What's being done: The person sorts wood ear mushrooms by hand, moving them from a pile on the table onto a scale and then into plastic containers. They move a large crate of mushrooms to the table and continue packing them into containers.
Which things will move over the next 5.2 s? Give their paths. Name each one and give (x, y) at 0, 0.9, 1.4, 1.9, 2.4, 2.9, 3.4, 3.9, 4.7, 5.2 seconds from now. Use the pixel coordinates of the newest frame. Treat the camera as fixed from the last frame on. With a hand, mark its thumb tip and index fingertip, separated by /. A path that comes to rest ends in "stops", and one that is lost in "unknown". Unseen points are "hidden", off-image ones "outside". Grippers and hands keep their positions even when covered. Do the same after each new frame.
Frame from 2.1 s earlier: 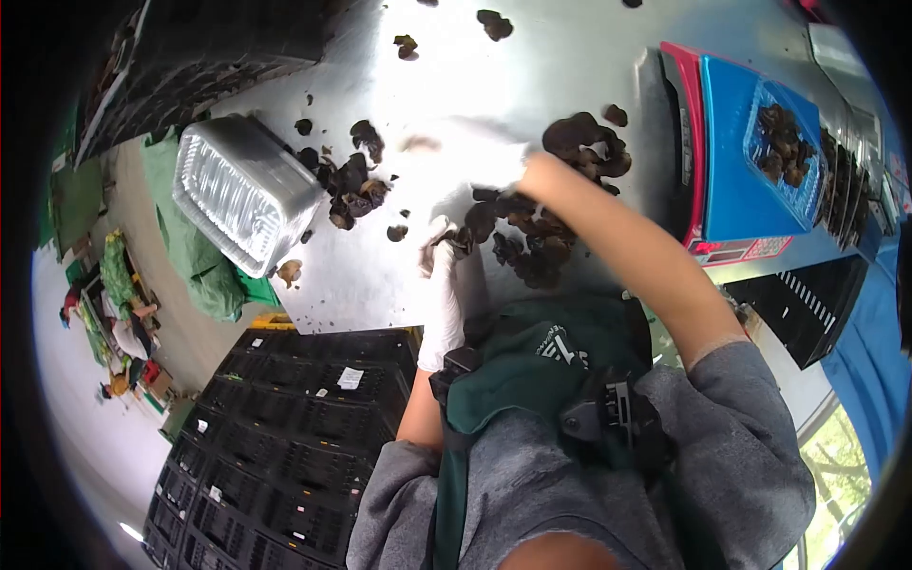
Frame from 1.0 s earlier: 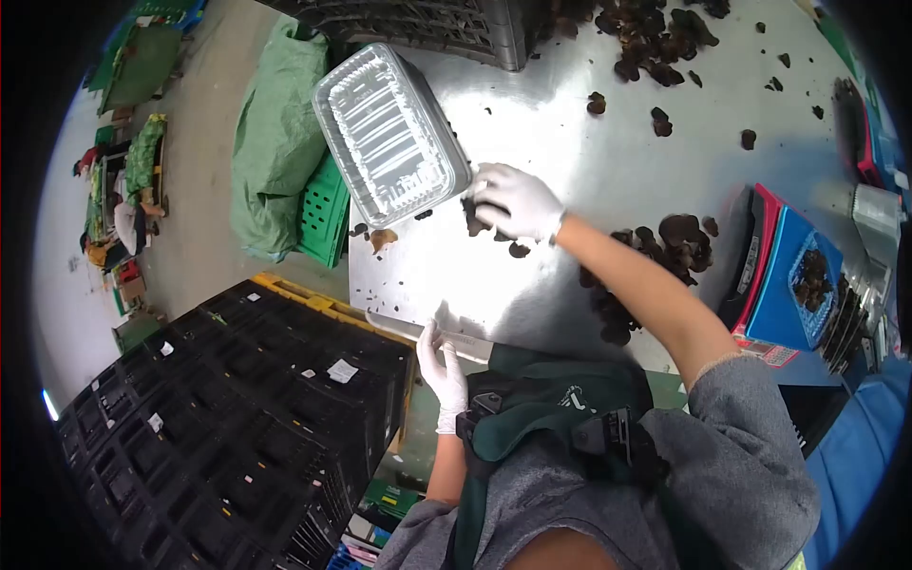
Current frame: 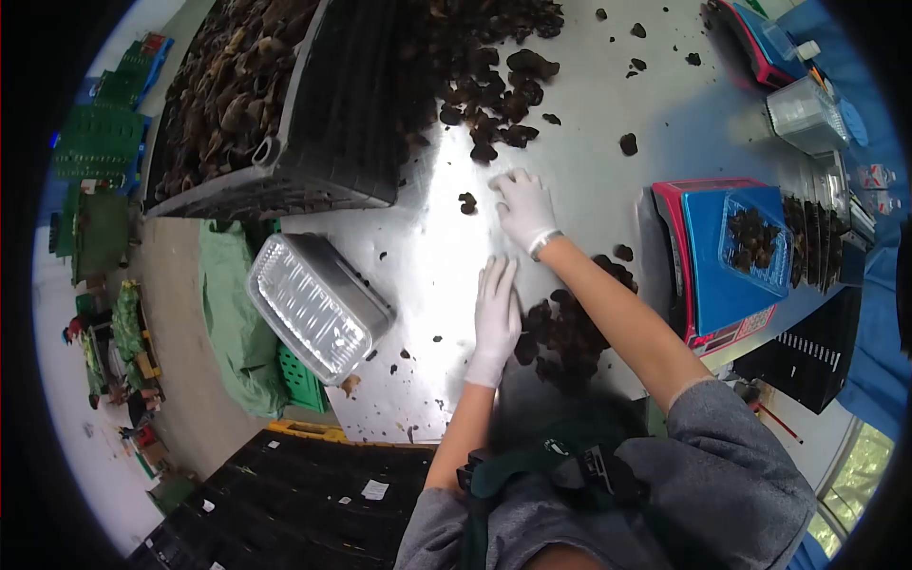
left hand: (509, 294)/(510, 261) (457, 334)/(436, 314) (473, 256)/(451, 222) (521, 326)/(516, 292) (566, 312)/(571, 272) (568, 308)/(572, 267) (561, 288)/(549, 237) (598, 288)/(606, 239) (532, 243)/(513, 198) (469, 198)/(439, 168)
right hand: (498, 204)/(498, 185) (540, 167)/(535, 137) (568, 184)/(579, 145) (584, 264)/(582, 262) (433, 227)/(431, 217) (442, 186)/(438, 153) (615, 157)/(616, 137) (487, 170)/(493, 135) (427, 79)/(431, 67) (504, 53)/(512, 30)

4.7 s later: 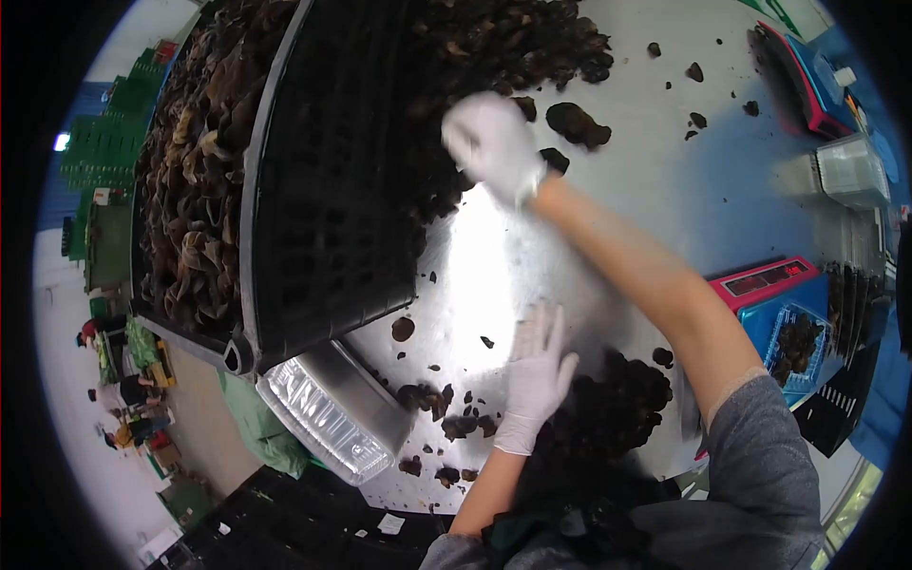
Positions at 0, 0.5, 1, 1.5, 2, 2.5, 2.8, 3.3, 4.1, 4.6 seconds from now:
left hand: (567, 356)/(550, 305) (500, 314)/(464, 276) (550, 244)/(536, 208) (532, 334)/(520, 295) (556, 374)/(561, 333) (582, 337)/(589, 295) (606, 363)/(620, 325) (604, 367)/(618, 327) (524, 268)/(501, 226) (525, 330)/(523, 302)
right hand: (445, 154)/(450, 135) (544, 110)/(555, 77) (585, 188)/(590, 155) (639, 284)/(644, 252) (642, 338)/(634, 338) (588, 289)/(569, 282) (488, 193)/(483, 161) (428, 198)/(423, 164) (583, 197)/(579, 159) (614, 250)/(616, 218)

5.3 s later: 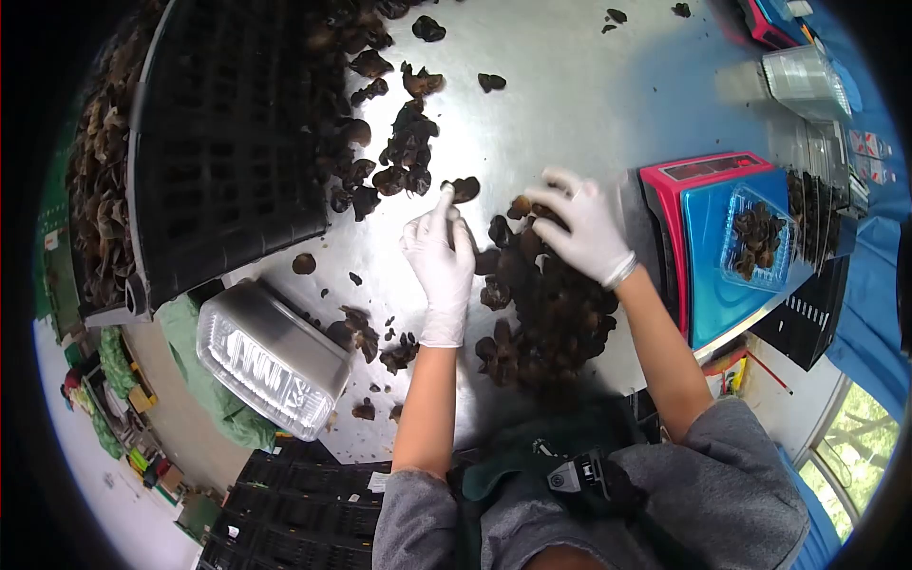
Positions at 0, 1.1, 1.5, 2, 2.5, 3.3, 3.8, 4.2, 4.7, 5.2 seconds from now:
left hand: (463, 225)/(450, 194) (425, 236)/(408, 209) (437, 248)/(428, 217) (415, 269)/(404, 257) (467, 260)/(439, 229) (555, 284)/(551, 242) (555, 289)/(553, 243) (404, 306)/(396, 284) (342, 313)/(325, 306) (371, 237)/(352, 219)
right hand: (543, 226)/(534, 192) (455, 125)/(436, 100) (447, 136)/(441, 132) (486, 204)/(484, 203) (545, 198)/(542, 173) (405, 241)/(389, 203) (318, 133)/(312, 97) (451, 131)/(434, 115) (450, 199)/(431, 194) (533, 154)/(510, 141)

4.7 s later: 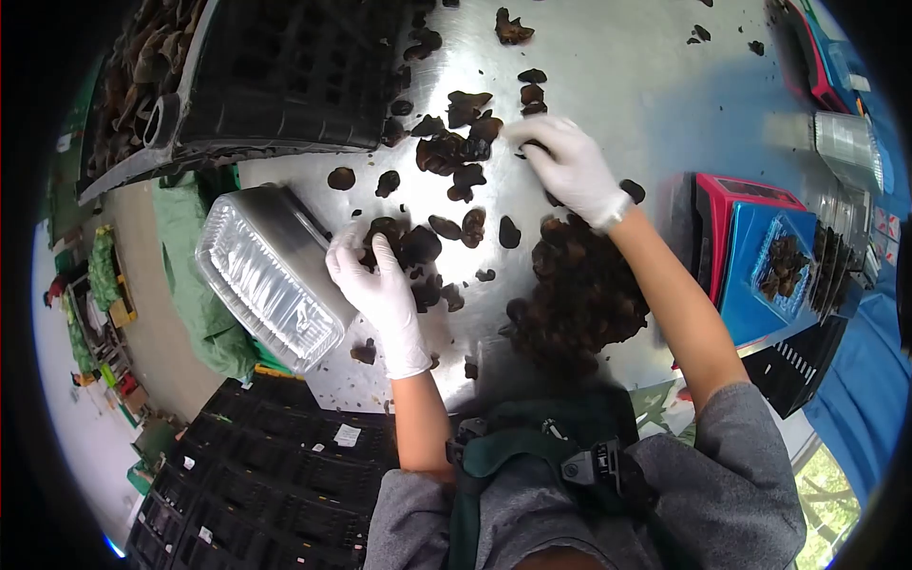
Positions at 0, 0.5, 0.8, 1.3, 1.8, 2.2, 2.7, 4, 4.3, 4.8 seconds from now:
large brown wood ear mushroom: (443, 151) (443, 143) (463, 200) (565, 278) (632, 269) hidden hidden hidden hidden hidden
left hand: (378, 235)/(361, 223) (436, 159)/(419, 136) (445, 212)/(421, 177) (492, 342)/(414, 305) (439, 345)/(386, 313) (448, 332)/(429, 304) (467, 334)/(458, 304) (428, 293)/(417, 265) (431, 285)/(423, 258) (397, 204)/(382, 185)
right hand: (528, 144)/(510, 133) (626, 123)/(602, 106) (567, 175)/(532, 168) (592, 249)/(532, 235) (625, 283)/(615, 241) (565, 259)/(556, 227) (451, 231)/(443, 220) (508, 201)/(495, 192) (460, 205)/(448, 180) (437, 210)/(428, 191)

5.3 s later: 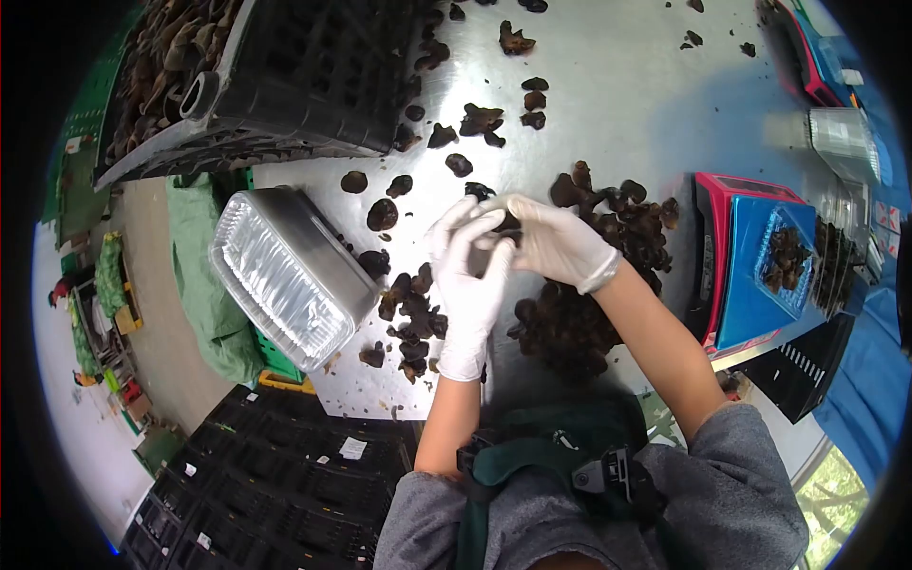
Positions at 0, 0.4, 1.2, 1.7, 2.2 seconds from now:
bunch of mushroom scraps: (412, 313) (412, 313) (391, 359) (379, 385) (352, 471)
left hand: (493, 243)/(488, 219) (471, 265)/(466, 239) (410, 386)/(365, 378) (374, 357)/(358, 335) (340, 447)/(333, 431)
right hand: (517, 203)/(490, 204) (598, 170)/(587, 146) (406, 311)/(393, 302) (400, 333)/(390, 310) (381, 437)/(364, 424)

